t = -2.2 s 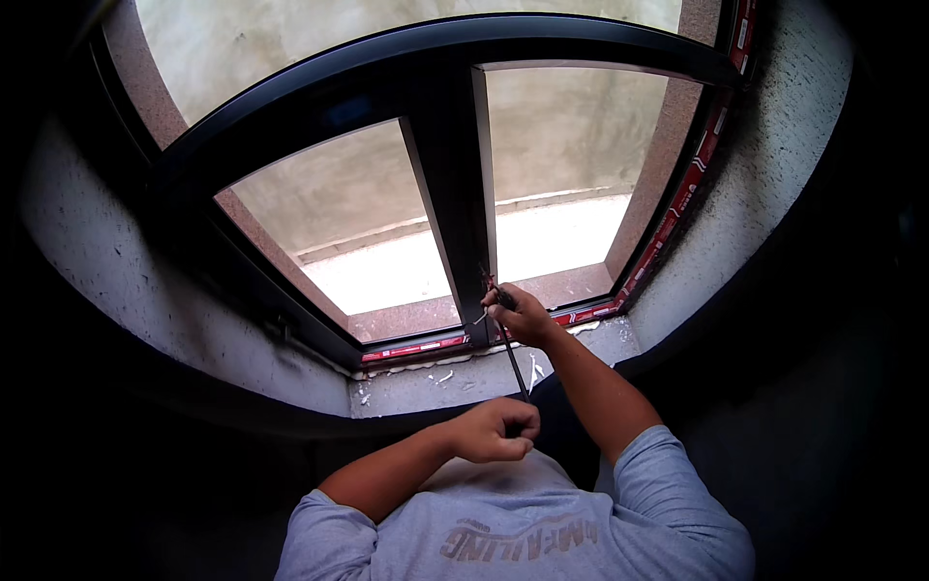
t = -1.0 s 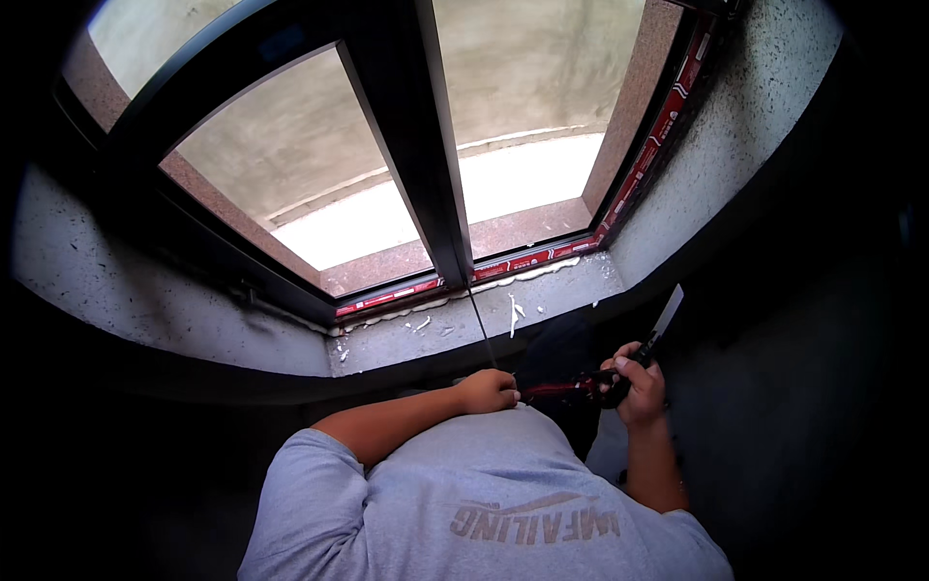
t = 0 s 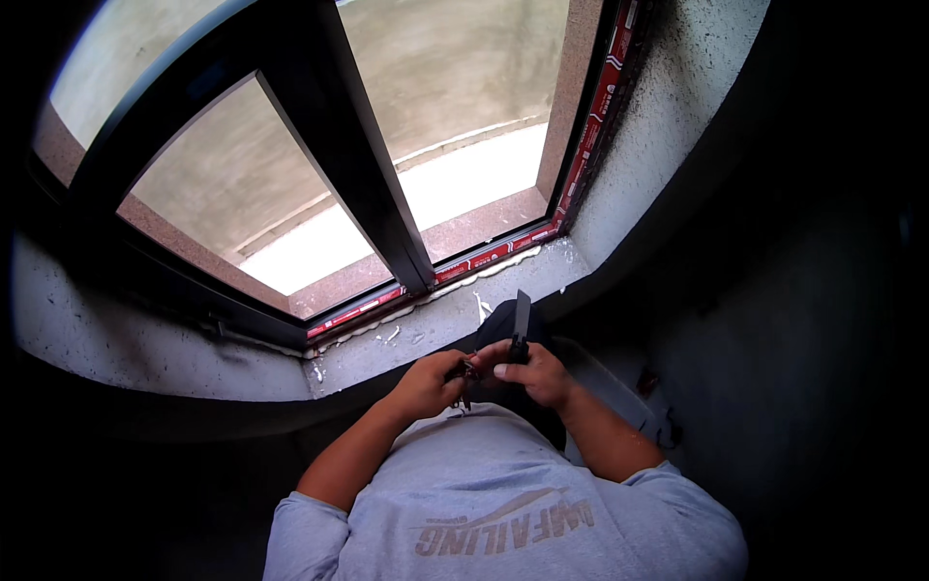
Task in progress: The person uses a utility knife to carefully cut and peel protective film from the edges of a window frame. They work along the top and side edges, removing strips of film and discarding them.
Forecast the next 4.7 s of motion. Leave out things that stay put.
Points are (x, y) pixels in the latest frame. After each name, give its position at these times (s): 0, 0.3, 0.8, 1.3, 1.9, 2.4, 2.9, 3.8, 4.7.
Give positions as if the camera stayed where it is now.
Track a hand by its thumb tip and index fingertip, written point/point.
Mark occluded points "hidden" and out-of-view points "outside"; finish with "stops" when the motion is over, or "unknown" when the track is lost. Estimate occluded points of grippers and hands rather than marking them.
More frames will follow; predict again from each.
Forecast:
utility knife with dark handle: (520, 340) (537, 328) (678, 303) (762, 315) (502, 317) (131, 55) (185, 17) (127, 63) (155, 33)
red protective film strip: (469, 376) (492, 356) (642, 311) (707, 318) hidden hidden hidden hidden hidden
left hand: (462, 378)/(469, 363) (485, 369)/(493, 344) (452, 345)/(451, 330) (466, 365)/(460, 353) (496, 373)/(504, 357) (137, 97)/(129, 121) (158, 55)/(140, 71) (130, 74)/(118, 96) (142, 61)/(129, 81)
right hand: (504, 362)/(491, 351) (514, 357)/(510, 340) (660, 315)/(663, 313) (746, 319)/(750, 313) (485, 352)/(470, 330) (491, 190)/(486, 197) outside outside outside

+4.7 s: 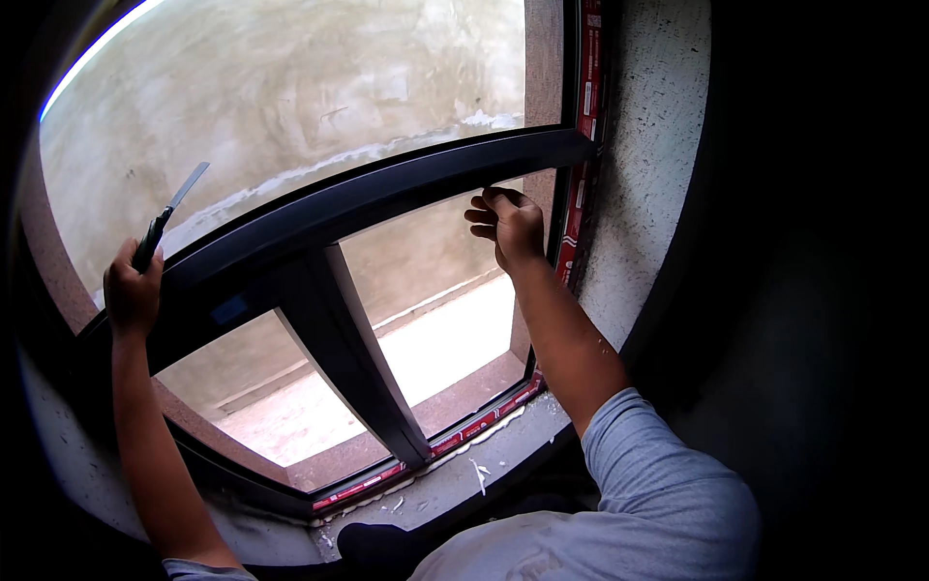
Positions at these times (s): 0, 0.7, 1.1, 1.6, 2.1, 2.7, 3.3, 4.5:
utility knife with dark handle: (164, 216) (158, 216) (179, 205) stops
right hand: (492, 192)/(486, 192) (488, 184)/(487, 192) (515, 200)/(508, 197) (503, 184)/(498, 187) (503, 183)/(489, 185) (500, 221)/(499, 222) (501, 187)/(496, 189) (503, 188)/(491, 193)

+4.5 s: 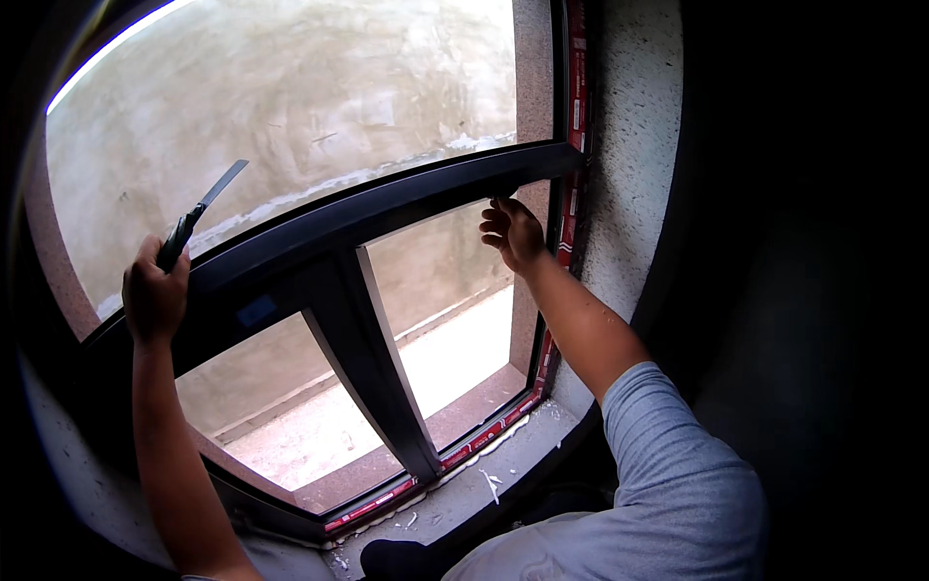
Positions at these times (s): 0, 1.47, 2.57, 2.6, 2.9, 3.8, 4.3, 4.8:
dark protective film strip: hidden (489, 207) (491, 208) (491, 211) (503, 222) (492, 206) (476, 249) (462, 305)
right hand: (503, 199)/(492, 204) (873, 246)/(864, 244) (493, 202)/(491, 211) (494, 204)/(491, 214) (506, 225)/(513, 234) (487, 200)/(485, 214) (495, 238)/(484, 236) (476, 309)/(494, 316)

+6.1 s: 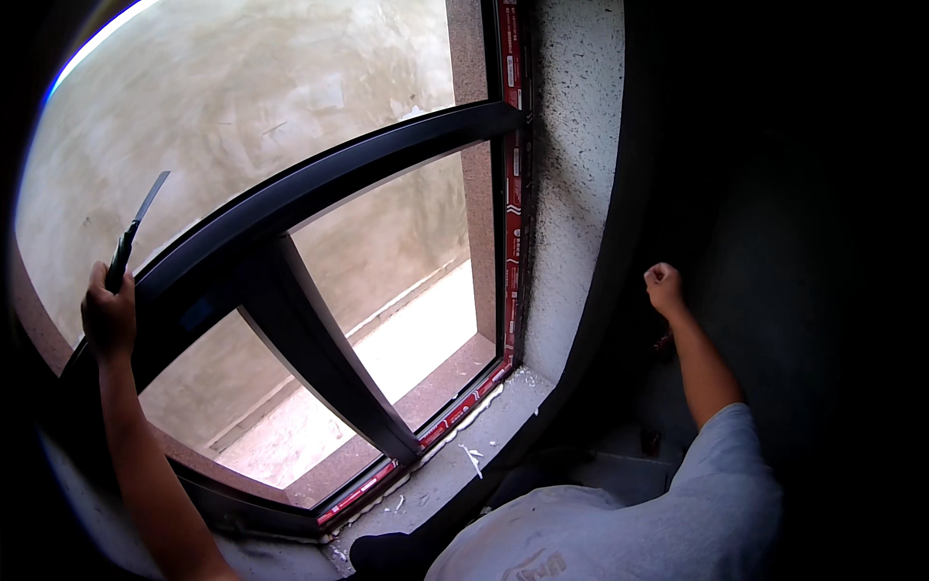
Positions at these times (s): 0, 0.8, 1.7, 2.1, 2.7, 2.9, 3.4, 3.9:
utility knife with dark handle: (131, 232) (103, 293) (102, 291) (104, 292) (104, 290) (102, 292) stops
left hand: (122, 268)/(111, 280) (106, 303)/(101, 319) stops
right hand: (646, 273)/(649, 268) (512, 138)/(496, 146) (512, 142)/(493, 141) (506, 144)/(492, 141) (507, 140)/(505, 139) (506, 141)/(505, 136) (509, 141)/(505, 139) (502, 166)/(502, 170)

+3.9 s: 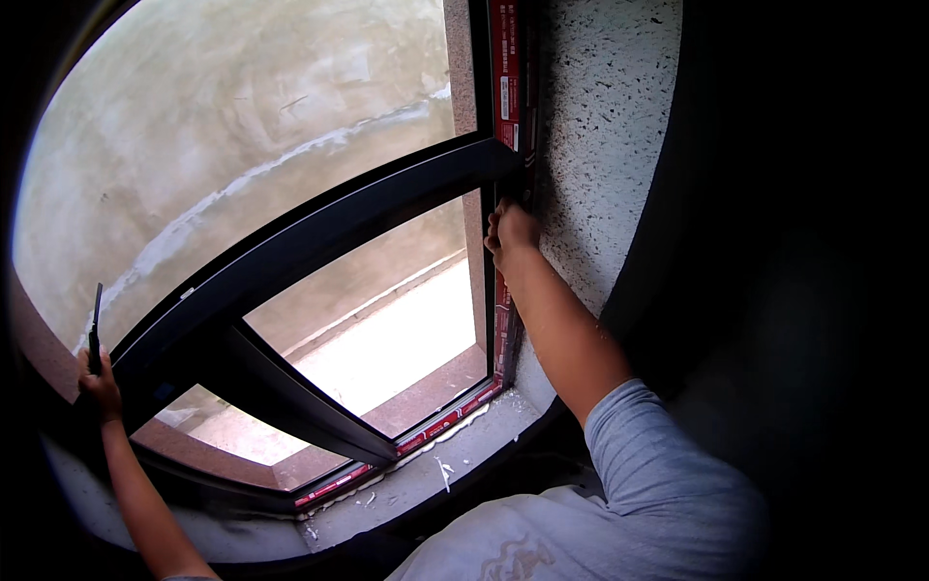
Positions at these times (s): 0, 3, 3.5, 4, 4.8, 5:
red protective film strip: (502, 298) (541, 474) (717, 379) hidden hidden hidden
right hand: (503, 206)/(502, 213) (554, 471)/(561, 475) (694, 398)/(694, 397) (622, 217)/(627, 215) (521, 143)/(528, 142) (522, 145)/(528, 143)

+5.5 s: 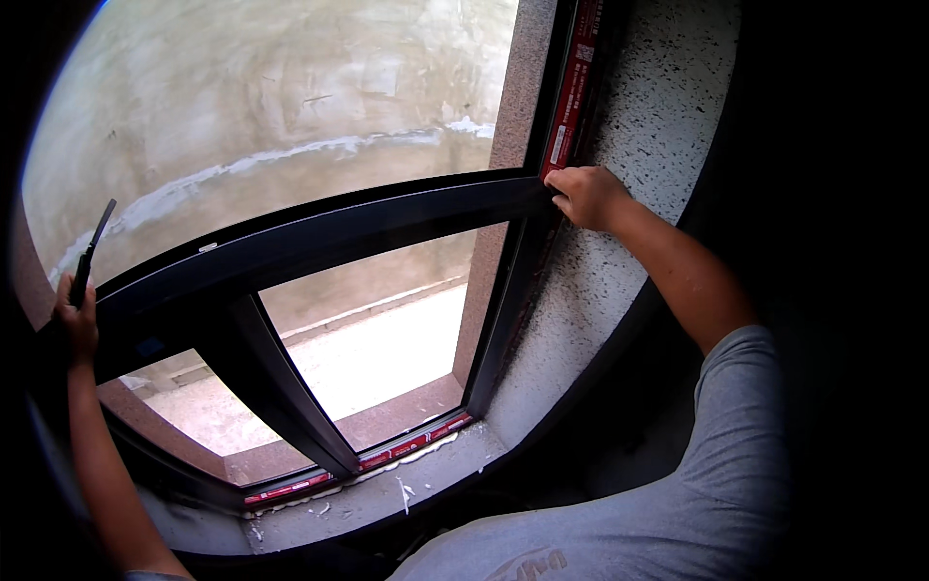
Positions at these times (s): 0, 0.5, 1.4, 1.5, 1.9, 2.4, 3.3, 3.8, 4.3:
utility knife with dark handle: (89, 256) (94, 253) (98, 253) (100, 250) (99, 252) (99, 252) (91, 263) (94, 259) (74, 277)
red protective film strip: (579, 70) (579, 70) (579, 70) (579, 70) (579, 70) (574, 58) (716, 56) hidden hidden
left hand: (84, 281)/(79, 292) (85, 283)/(79, 295) (90, 280)/(82, 292) (91, 279)/(82, 291) (91, 282)/(82, 292) (91, 282)/(82, 294) (84, 293)/(75, 303) (85, 283)/(78, 300) (69, 307)/(62, 316)
right hand: (561, 194)/(554, 185) (555, 191)/(554, 189) (556, 192)/(556, 190) (555, 189)/(555, 188) (552, 188)/(552, 181) (552, 164)/(556, 162) (845, 191)/(841, 179) (730, 330)/(734, 326) (758, 237)/(758, 237)

